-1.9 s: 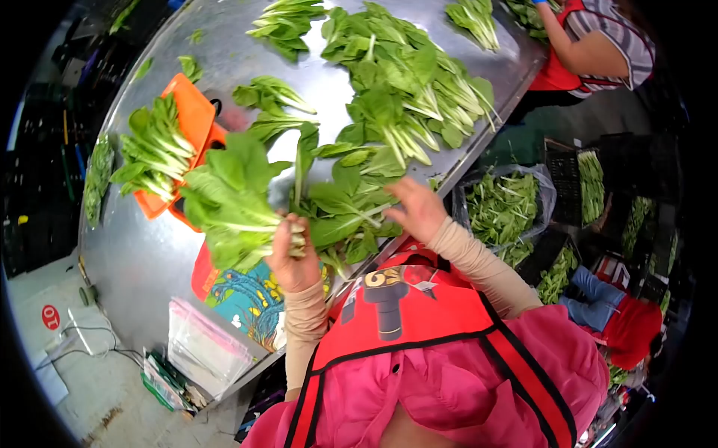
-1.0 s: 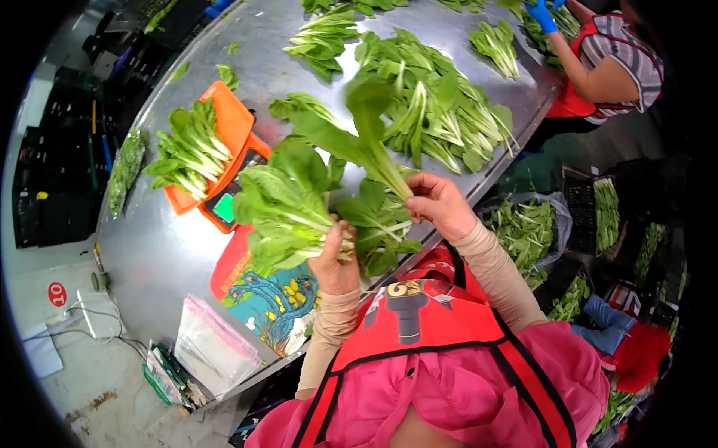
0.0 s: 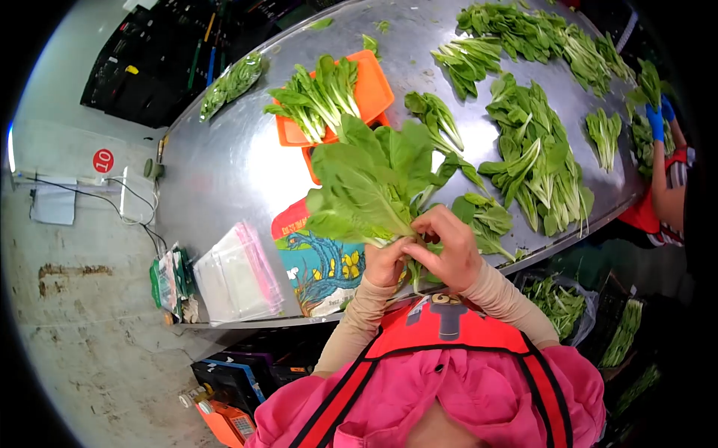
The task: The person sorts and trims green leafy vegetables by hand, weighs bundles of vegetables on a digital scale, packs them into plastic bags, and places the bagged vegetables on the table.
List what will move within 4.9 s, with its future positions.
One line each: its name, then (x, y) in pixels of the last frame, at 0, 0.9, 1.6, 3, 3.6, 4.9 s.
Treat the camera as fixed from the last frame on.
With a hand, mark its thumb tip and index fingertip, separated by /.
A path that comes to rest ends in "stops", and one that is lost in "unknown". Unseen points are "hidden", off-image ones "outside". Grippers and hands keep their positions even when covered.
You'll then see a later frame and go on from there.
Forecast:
large bunch of leafy greens: (372, 190) (334, 189) (390, 94) (336, 78) (342, 88) (342, 88)
small bok choy sprig: hidden hidden hidden hidden (390, 75) (459, 156)
left hand: (408, 241)/(405, 221) (398, 231)/(377, 206) (403, 158)/(376, 116) (336, 97)/(327, 83) (335, 159)/(334, 150) (363, 246)/(357, 234)
right hand: (413, 247)/(419, 227) (436, 209)/(437, 207) (390, 131)/(402, 96) (348, 85)/(368, 70) (365, 89)/(377, 94) (454, 170)/(451, 166)

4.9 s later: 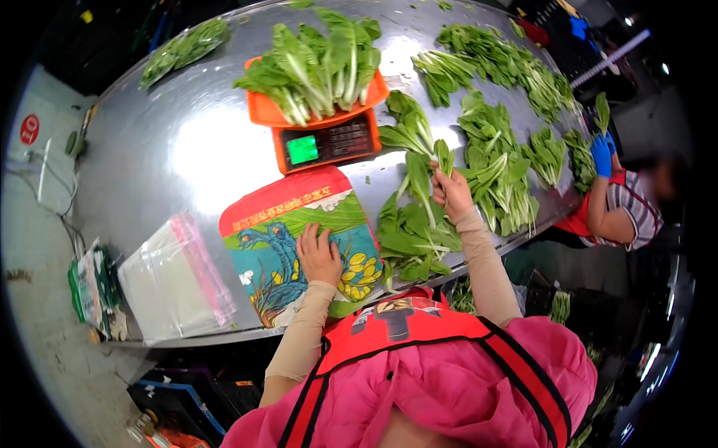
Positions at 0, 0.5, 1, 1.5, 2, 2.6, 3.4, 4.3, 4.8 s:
large bunch of leafy greens: (325, 69) (325, 69) (325, 69) (314, 58) (313, 89) (300, 194) (293, 251) (280, 250) (279, 246)
bunch of white-stemmed greens: (275, 84) (275, 84) (275, 84) (293, 54) (281, 81) (267, 204) (269, 259) (260, 254) (257, 256)
small bok choy sprig: (442, 159) (418, 126) hidden hidden hidden hidden hidden hidden hidden
small leaf with white stalk: hidden hidden hidden hidden hidden (317, 69) hidden (300, 93) hidden
left hand: (333, 244)/(328, 231) (331, 244)/(327, 232) (263, 135)/(243, 128) (327, 63)/(321, 57) (309, 124)/(306, 96) (299, 234)/(288, 213) (297, 274)/(269, 272) (298, 275)/(262, 273) (290, 273)/(260, 267)
right hand: (438, 171)/(431, 167) (417, 149)/(431, 127) (376, 71)/(375, 76) (327, 77)/(326, 62) (318, 108)/(309, 84) (314, 246)/(304, 222) (315, 275)/(325, 264) (323, 83)/(314, 80) (315, 281)/(308, 275)

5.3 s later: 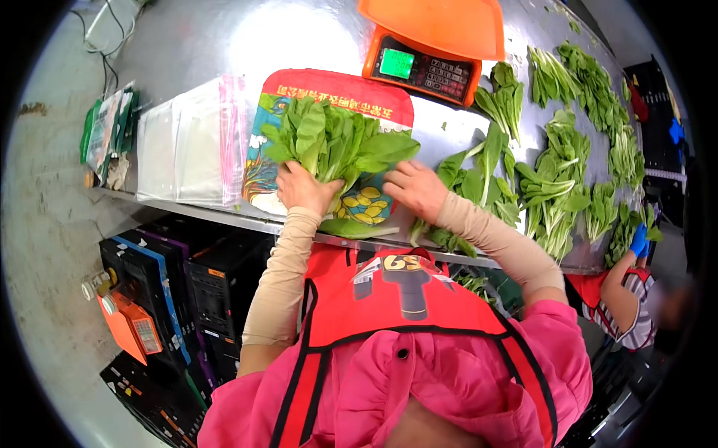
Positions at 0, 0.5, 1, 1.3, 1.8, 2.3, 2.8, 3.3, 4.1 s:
large bunch of leafy greens: (328, 146) (325, 140) (313, 143) hidden hidden hidden hidden hidden hidden
colorful printed wrapping sheet: (331, 146) (331, 141) (340, 149) (329, 132) (335, 143) (323, 181) (326, 130) (332, 128) (333, 182)
clear plastic bag: (191, 143) (191, 143) (191, 143) (191, 143) (191, 143) (191, 143) (192, 148) (194, 149) (307, 159)
left hand: (336, 183)/(293, 164) (328, 186)/(295, 159) (315, 176)/(316, 143) (337, 173)/(313, 129) (327, 179)/(298, 139) (311, 193)/(319, 167) (221, 165)/(211, 158) (140, 166)/(141, 164) (268, 153)/(264, 150)
right hand: (400, 197)/(392, 190) (376, 177)/(360, 174) (337, 147)/(323, 140) (319, 133)/(315, 128) (308, 132)/(309, 129) (351, 200)/(317, 155) (353, 162)/(328, 119) (362, 161)/(340, 113) (369, 202)/(341, 165)

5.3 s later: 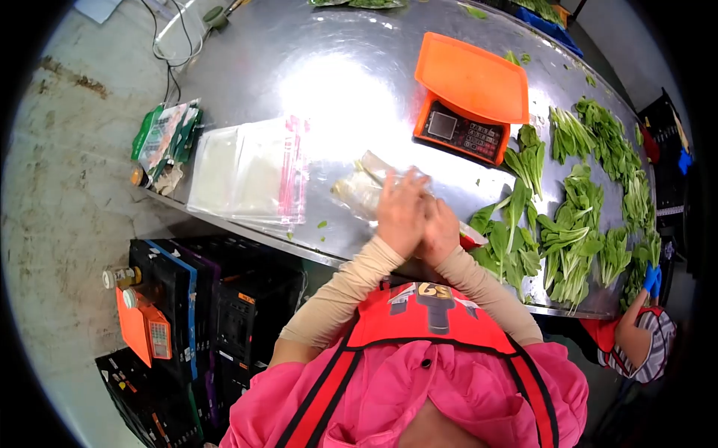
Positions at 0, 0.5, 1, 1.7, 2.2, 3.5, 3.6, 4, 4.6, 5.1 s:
large bunch of leafy greens: hidden hidden hidden (403, 127) outside (377, 206) (376, 206) (385, 208) (387, 206) (380, 206)
colorful printed wrapping sheet: (398, 204) (396, 172) (403, 128) (486, 21) (372, 189) (375, 198) stops
clear plastic bag: (376, 193) (392, 134) (367, 127) (375, 128) outside (377, 229) (378, 228) (377, 237) (381, 230) (378, 223)
left hand: (422, 201)/(423, 189) (372, 212)/(358, 191) (355, 134)/(363, 142) (337, 89)/(345, 92) (276, 11)/(290, 9) (336, 283)/(330, 277) (337, 286)/(334, 286) (329, 294)/(332, 296) (324, 294)/(327, 294) (332, 283)/(336, 282)
right hand: (416, 228)/(409, 197) (408, 173)/(411, 142) (404, 120)/(395, 89) unknown

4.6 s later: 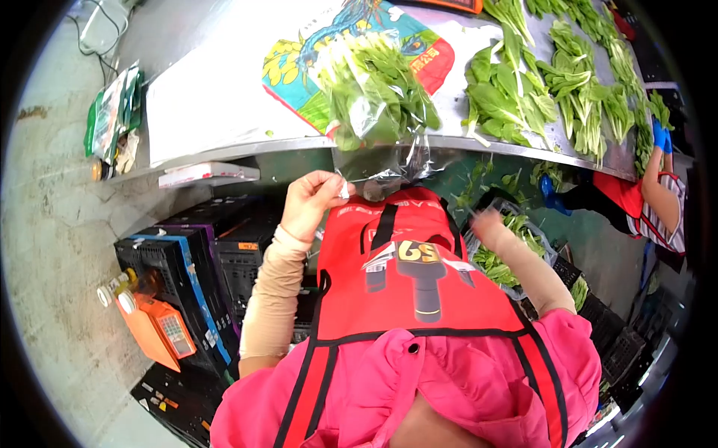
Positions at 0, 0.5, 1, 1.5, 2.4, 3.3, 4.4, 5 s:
large bunch of leafy greens: (370, 92) (363, 94) (360, 123) (350, 122) (335, 89) outside stops
colorful printed wrapping sheet: (357, 69) (357, 69) (357, 69) (357, 69) (357, 69) (346, 58) (349, 73) (349, 73)
clear plastic bag: (374, 110) (365, 104) (360, 123) (350, 122) (335, 89) outside stops
left hand: (332, 177)/(337, 177) (339, 155)/(344, 152) (317, 127)/(320, 141) (320, 113)/(329, 111) (318, 64)/(325, 63) outside outside outside
right hand: (459, 217)/(455, 209) (442, 134)/(438, 119) (409, 103)/(416, 109) (397, 71)/(396, 83) (389, 32)/(382, 19) (382, 63)/(377, 45) (607, 137)/(626, 134) (610, 127)/(627, 121)

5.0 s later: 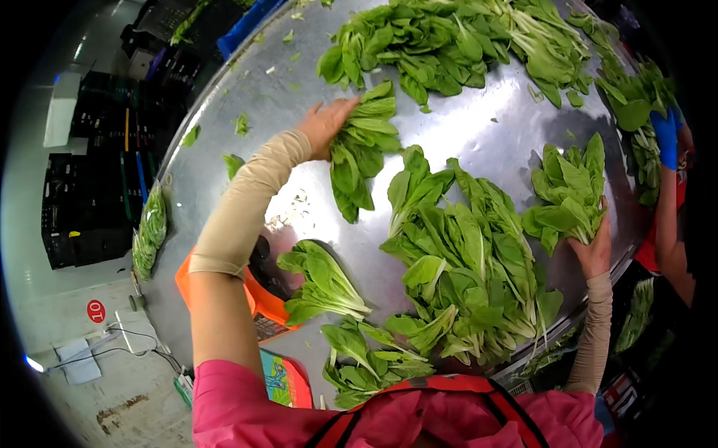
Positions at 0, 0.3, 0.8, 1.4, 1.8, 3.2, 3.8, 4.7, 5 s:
bunch of slender greens: (361, 146) (350, 173) (177, 314) (181, 307) (195, 302) (200, 294) stops
small bunch of bok choy: (568, 196) (567, 197) (573, 191) (171, 290) (202, 292) (207, 297) stops
small bunch of leafy greens: (323, 283) (323, 283) (323, 283) (323, 283) (323, 283) (344, 259) (204, 261) (229, 255) (229, 255)
pile of loose trimmed leaves: (368, 364) (368, 364) (368, 364) (368, 364) (368, 364) (368, 364) (368, 364) (375, 373) (379, 383)
left hand: (331, 156)/(358, 99) (324, 174)/(330, 154) (187, 335)/(194, 321) (191, 320)/(179, 305) (210, 318)/(197, 307) (200, 341)/(185, 333) (216, 325)/(205, 315) (357, 341)/(342, 320) (347, 378)/(346, 370)
right hand: (573, 237)/(603, 196) (572, 233)/(597, 199) (581, 218)/(595, 192) (206, 324)/(205, 295) (224, 324)/(219, 281) (348, 300)/(354, 282) (217, 323)/(221, 305) (407, 370)/(413, 357) (424, 363)/(426, 354)

